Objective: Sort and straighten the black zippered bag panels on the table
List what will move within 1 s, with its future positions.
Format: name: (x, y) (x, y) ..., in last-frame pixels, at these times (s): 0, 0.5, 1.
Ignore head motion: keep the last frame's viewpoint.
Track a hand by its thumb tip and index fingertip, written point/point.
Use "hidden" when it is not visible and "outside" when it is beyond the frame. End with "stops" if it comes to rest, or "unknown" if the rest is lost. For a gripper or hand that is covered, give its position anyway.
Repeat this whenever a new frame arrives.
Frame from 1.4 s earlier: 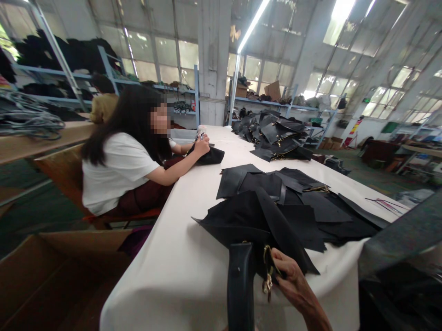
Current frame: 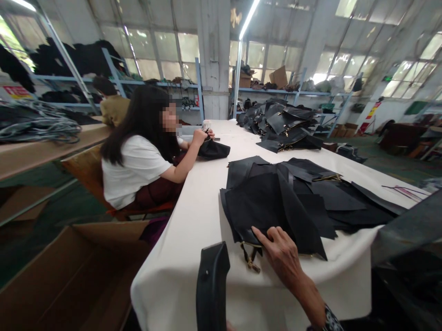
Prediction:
right hand: (266, 239)/(254, 226) (259, 256)/(250, 241) (259, 256)/(249, 242)

